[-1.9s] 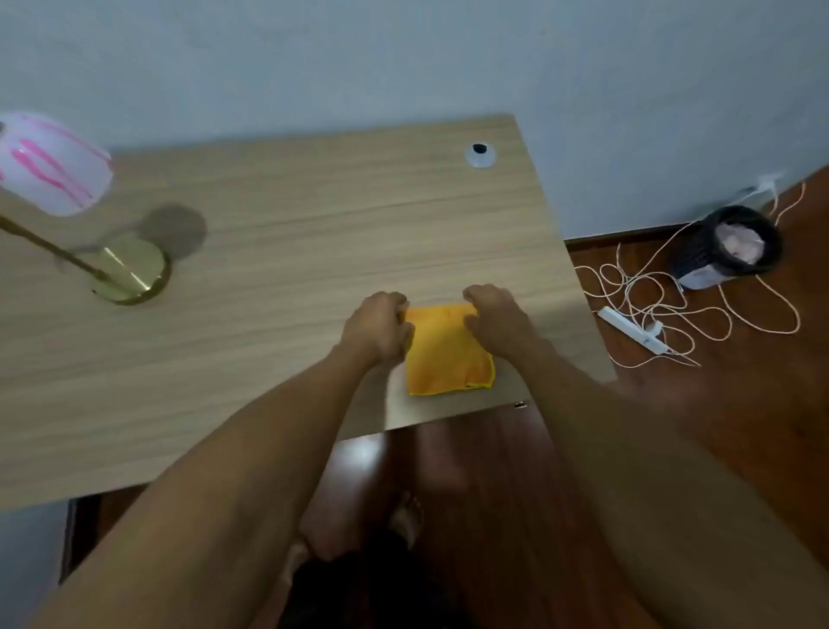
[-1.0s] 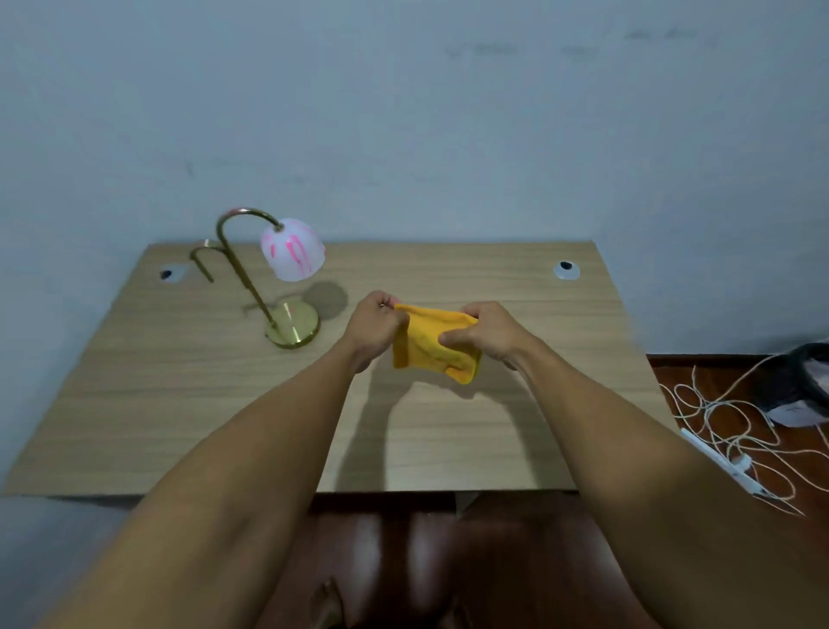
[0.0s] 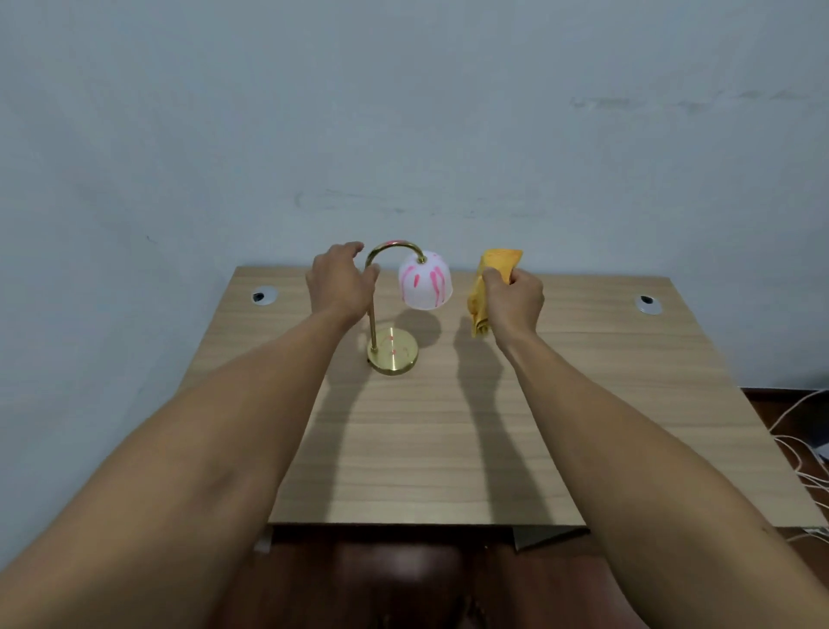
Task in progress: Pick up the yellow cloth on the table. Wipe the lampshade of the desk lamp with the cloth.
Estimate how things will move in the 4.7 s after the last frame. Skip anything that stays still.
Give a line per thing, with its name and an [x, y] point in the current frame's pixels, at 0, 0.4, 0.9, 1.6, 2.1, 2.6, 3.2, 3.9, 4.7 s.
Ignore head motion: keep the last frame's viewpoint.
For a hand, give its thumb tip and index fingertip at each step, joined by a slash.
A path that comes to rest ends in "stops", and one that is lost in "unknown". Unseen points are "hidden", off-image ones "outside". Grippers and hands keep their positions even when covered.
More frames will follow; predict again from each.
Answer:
yellow cloth: [491, 281] [441, 247] [435, 239] [447, 267] [449, 291] [448, 308] [446, 277] [450, 264] [428, 279]
left hand: [374, 262]/[358, 245] [373, 254]/[370, 272] stops
right hand: [492, 276]/[503, 292] [438, 266]/[437, 249] [443, 252]/[425, 254] [454, 265]/[436, 274] [457, 287]/[443, 292] [450, 309]/[460, 294] [422, 294]/[440, 271] [432, 274]/[450, 253] [400, 305]/[408, 274]

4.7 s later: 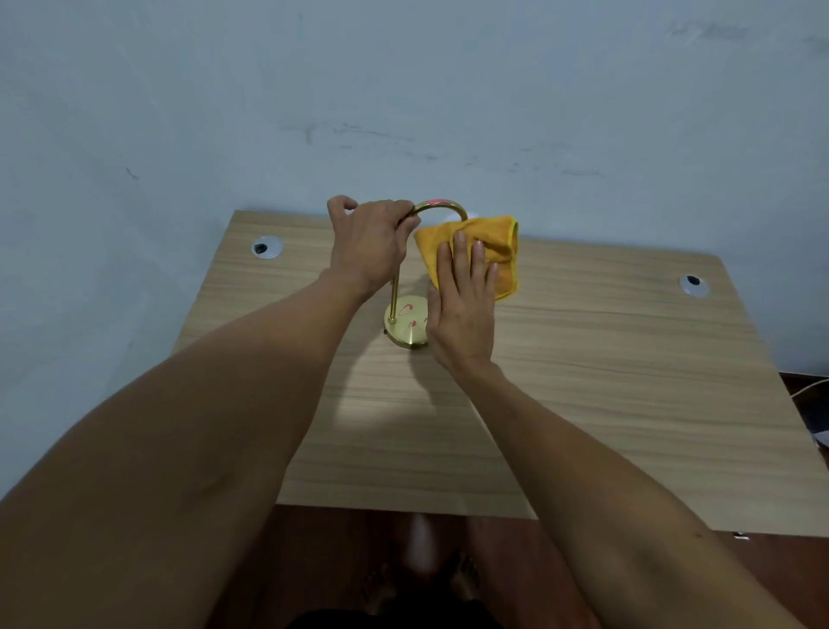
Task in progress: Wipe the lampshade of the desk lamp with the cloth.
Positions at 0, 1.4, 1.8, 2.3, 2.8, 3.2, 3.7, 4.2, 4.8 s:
yellow cloth: [474, 249] [464, 248] [465, 243] [466, 249] [465, 256] [489, 290] [487, 233] [483, 206] [487, 237]
right hand: [438, 278]/[450, 240] [441, 284]/[430, 249] [437, 273]/[430, 241] [425, 281]/[434, 259] [443, 283]/[433, 259] [499, 290]/[496, 259] [496, 225]/[486, 207] [489, 212]/[479, 188] [475, 267]/[484, 232]

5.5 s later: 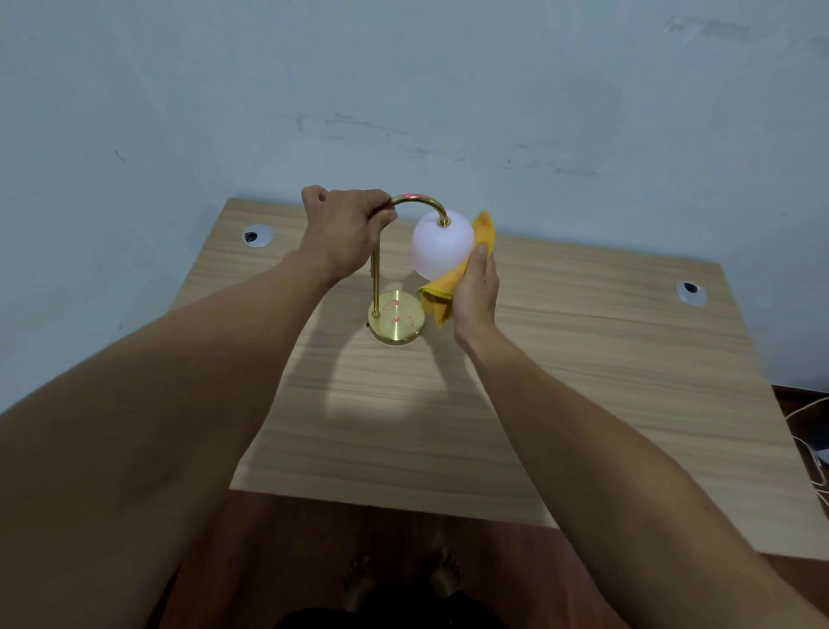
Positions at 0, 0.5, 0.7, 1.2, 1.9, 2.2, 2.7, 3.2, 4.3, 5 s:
yellow cloth: [459, 270] [455, 279] [459, 275] [469, 252] [450, 259] [445, 238] [449, 233] [454, 282] [457, 211] [430, 222]
right hand: [478, 244]/[468, 235] [470, 264]/[486, 240] [448, 282]/[478, 257] [460, 262]/[483, 236] [421, 302]/[414, 269] [391, 268]/[398, 246] [406, 265]/[409, 241] [462, 309]/[441, 287] [454, 221]/[434, 216] [437, 243]/[441, 232]

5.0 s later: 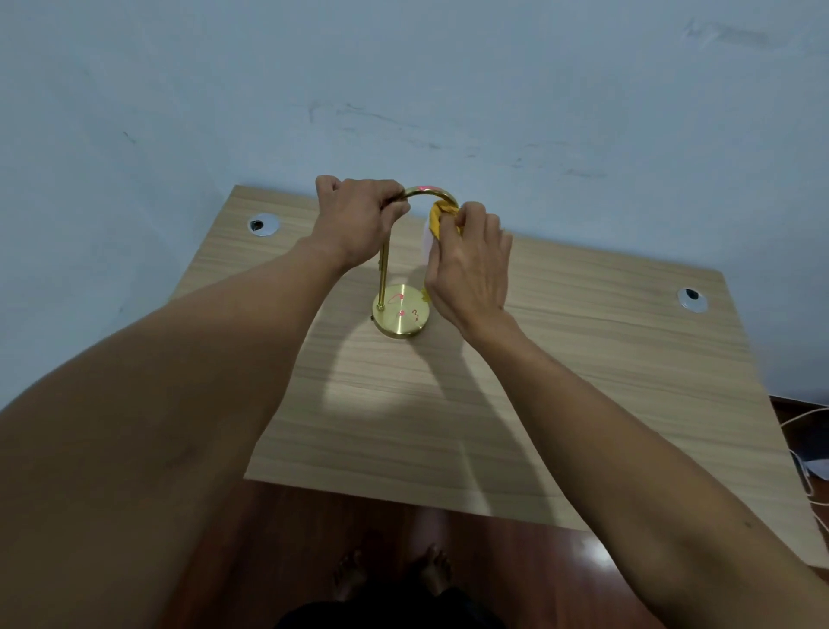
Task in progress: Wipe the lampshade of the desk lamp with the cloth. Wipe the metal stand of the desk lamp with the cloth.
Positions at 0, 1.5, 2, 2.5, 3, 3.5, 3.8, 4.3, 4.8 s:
yellow cloth: [443, 217] [471, 211] [466, 167] [447, 198] [412, 211] [411, 208] [408, 194] [408, 200] [440, 186]
brass desk lamp with white shade: [396, 259] [400, 258] [399, 257] [378, 247] stops
left hand: [400, 193]/[395, 211] [398, 195]/[393, 211] [408, 207]/[399, 205] [393, 215]/[397, 212] stops
right hand: [449, 238]/[453, 227] [473, 208]/[463, 216] [474, 187]/[453, 167] [400, 194]/[404, 177] [444, 177]/[423, 195] [451, 181]/[430, 185] [425, 183]/[410, 192] [433, 186]/[415, 188] [418, 203]/[408, 207]

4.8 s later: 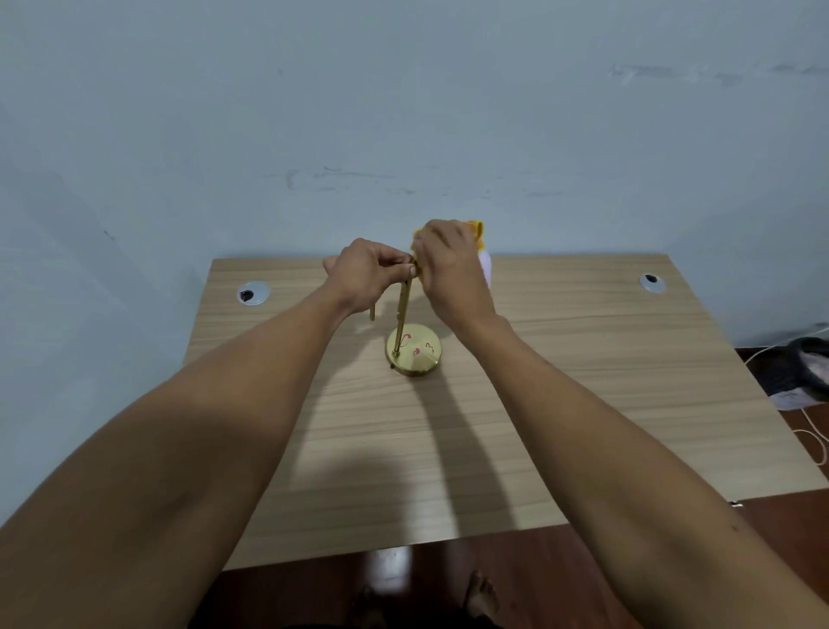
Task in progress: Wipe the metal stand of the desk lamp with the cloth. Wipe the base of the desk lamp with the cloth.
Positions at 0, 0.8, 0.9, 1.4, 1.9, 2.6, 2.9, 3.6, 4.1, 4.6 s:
yellow cloth: [453, 233] [438, 263] [429, 263] [365, 285] [386, 286] [379, 294] [421, 309] [441, 398] [422, 352] [425, 335]
left hand: [421, 265]/[419, 271] [375, 331]/[370, 316] [374, 325]/[373, 321] [368, 331]/[373, 323] [368, 330]/[374, 322] [375, 325]/[376, 316] [379, 323]/[375, 315] [387, 337]/[371, 321] [400, 357]/[389, 343] [400, 360]/[388, 342]
right hand: [435, 252]/[427, 257] [458, 230]/[450, 220] [442, 238]/[430, 228] [380, 280]/[368, 269] [385, 318]/[366, 288] [393, 308]/[381, 281] [434, 319]/[431, 296] [457, 372]/[449, 363] [431, 332]/[424, 317] [417, 356]/[404, 339]

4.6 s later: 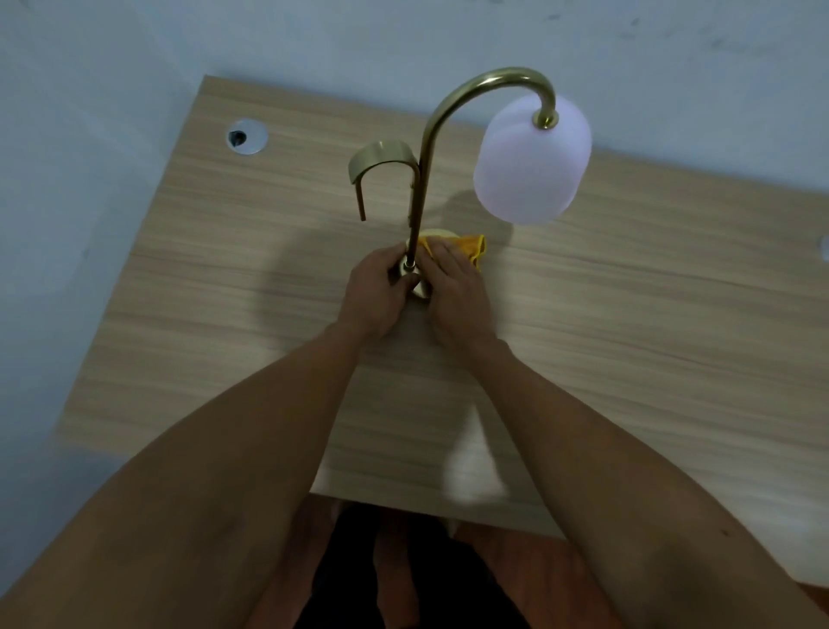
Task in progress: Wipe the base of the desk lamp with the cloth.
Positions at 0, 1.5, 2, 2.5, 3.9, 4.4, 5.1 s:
yellow cloth: [457, 250] [459, 247] [457, 242] [445, 260] [486, 265] [409, 321] [450, 262]
left hand: [413, 278]/[404, 247] [414, 278]/[407, 251] [413, 279]/[408, 252] [404, 275]/[407, 245] [427, 228]/[423, 231] [425, 228]/[423, 233] [429, 235]/[426, 236]
right hand: [437, 277]/[427, 248] [439, 271]/[427, 252] [439, 264]/[430, 248] [452, 265]/[438, 258] [494, 277]/[490, 253] [430, 304]/[419, 304] [433, 290]/[429, 271]

